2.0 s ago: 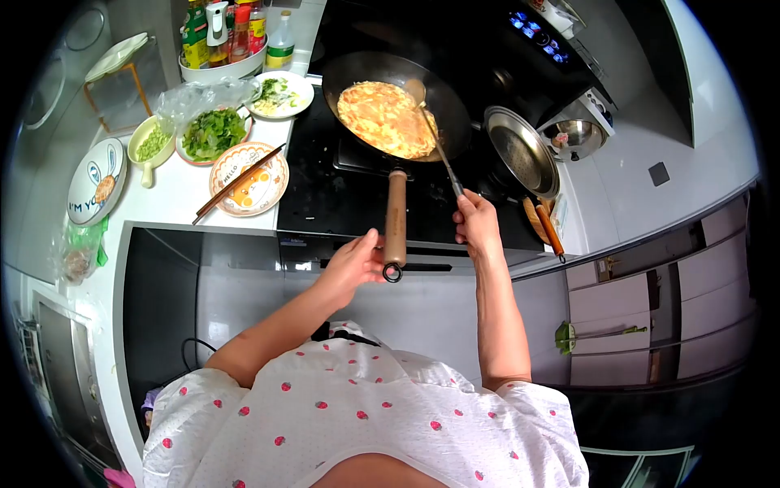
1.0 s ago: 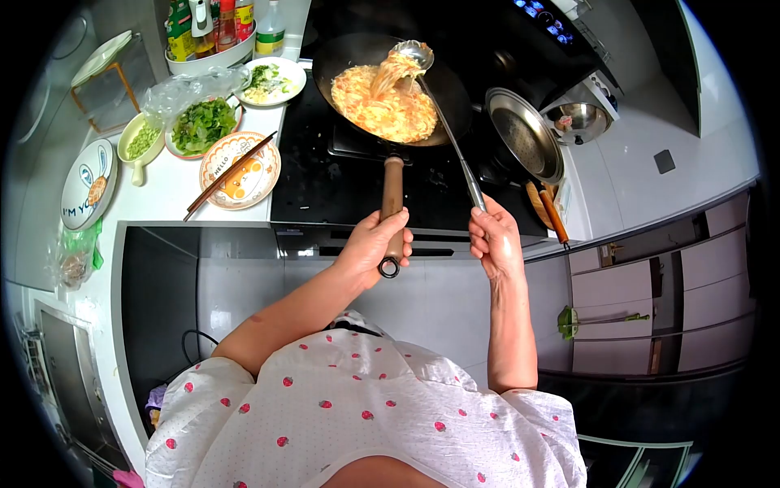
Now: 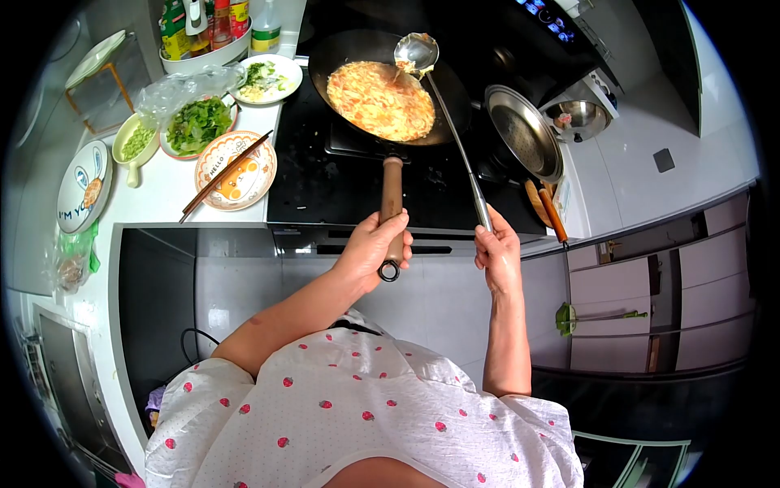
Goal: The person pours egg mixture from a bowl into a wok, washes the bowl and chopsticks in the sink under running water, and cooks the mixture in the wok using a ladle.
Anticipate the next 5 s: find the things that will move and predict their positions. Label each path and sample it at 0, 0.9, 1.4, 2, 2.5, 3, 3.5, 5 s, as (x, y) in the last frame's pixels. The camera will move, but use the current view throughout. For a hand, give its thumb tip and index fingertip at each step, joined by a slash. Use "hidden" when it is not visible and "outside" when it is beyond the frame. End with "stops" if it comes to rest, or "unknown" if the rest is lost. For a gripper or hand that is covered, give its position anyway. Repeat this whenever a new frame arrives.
long metal ladle: (453, 132) (440, 156) (437, 122) (421, 105) (485, 146) (461, 122) (492, 115) (452, 113)
black wok with wooden handle: (389, 90) (389, 91) (389, 88) (400, 89) stops
right hand: (477, 227)/(480, 204) (492, 194)/(485, 197) (477, 195)/(477, 162) (486, 175)/(476, 146) (567, 213)/(568, 186) (531, 181)/(531, 158) (541, 174)/(545, 157) (496, 166)/(500, 151)

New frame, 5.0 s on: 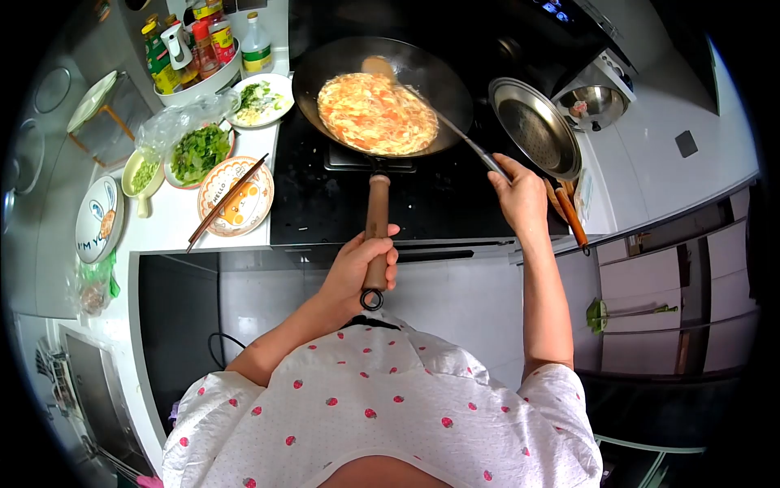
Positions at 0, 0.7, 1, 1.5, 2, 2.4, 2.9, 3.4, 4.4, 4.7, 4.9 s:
long metal ladle: (441, 118) (473, 165) (440, 135) (478, 123) (436, 159) (414, 150) (448, 151) (434, 114) (432, 162) (464, 115) (476, 128)
right hand: (495, 174)/(499, 156) (572, 236)/(573, 204) (519, 203)/(515, 173) (538, 184)/(541, 169) (509, 214)/(516, 220) (449, 209)/(441, 198) (496, 233)/(495, 202) (481, 187)/(480, 155) (519, 240)/(508, 204) (522, 201)/(517, 165) (527, 204)/(526, 173)

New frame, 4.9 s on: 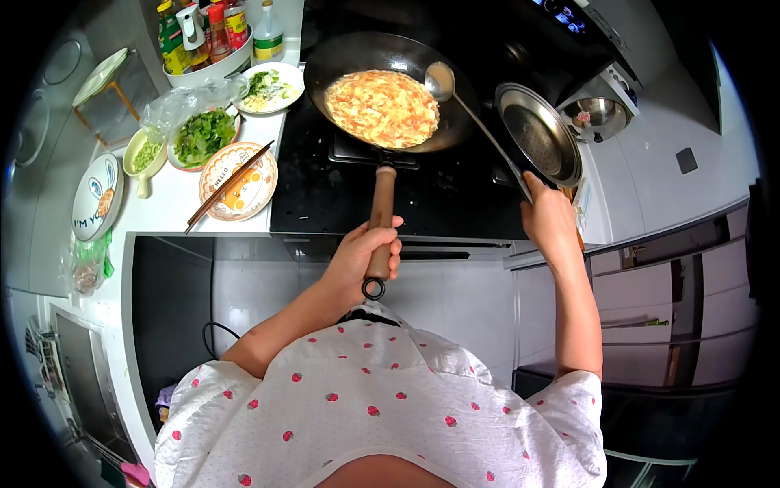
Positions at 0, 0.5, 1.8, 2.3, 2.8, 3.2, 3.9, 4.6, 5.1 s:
long metal ladle: (484, 128) (451, 153) (436, 160) (433, 154) (433, 153) (433, 154) (444, 148) (440, 98) (455, 132)
right hand: (529, 205)/(529, 174) (515, 217)/(508, 198) (483, 247)/(482, 222) (478, 249)/(479, 223) (474, 248)/(477, 222) (474, 250)/(480, 220) (520, 228)/(514, 197) (501, 169)/(497, 144) (548, 209)/(539, 185)

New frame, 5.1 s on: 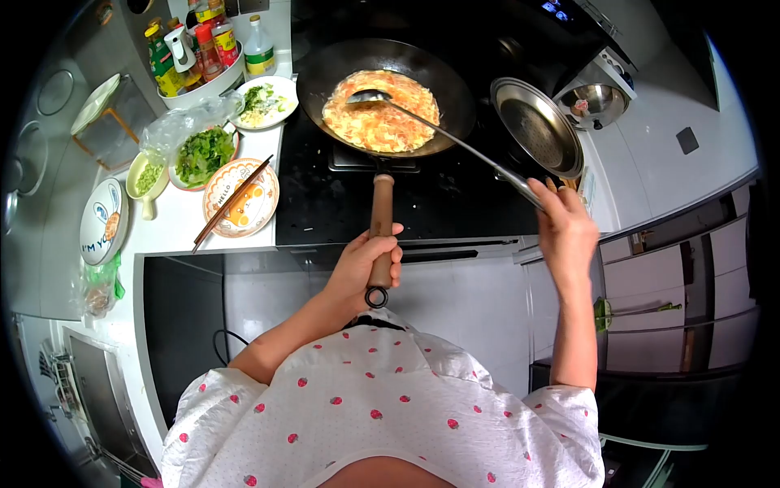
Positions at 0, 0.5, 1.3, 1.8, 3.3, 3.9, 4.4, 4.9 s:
long metal ladle: (448, 135) (458, 147) (465, 141) (424, 155) (437, 157) (432, 156) stops
black wok with wooden handle: (386, 100) (387, 100) (390, 100) (389, 101) (393, 116) (388, 118) (387, 118) hidden
right hand: (548, 205)/(537, 182) (550, 208)/(542, 183) (537, 225)/(533, 199) (456, 221)/(453, 212) (508, 203)/(489, 178) (509, 200)/(497, 180) (510, 201)/(487, 175) (509, 199)/(487, 175)

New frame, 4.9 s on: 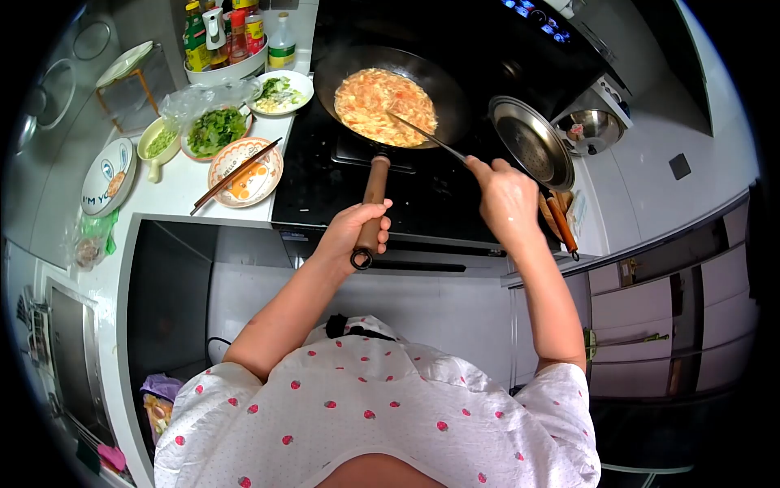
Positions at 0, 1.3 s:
right hand: (495, 182)/(475, 158) (477, 182)/(479, 181)

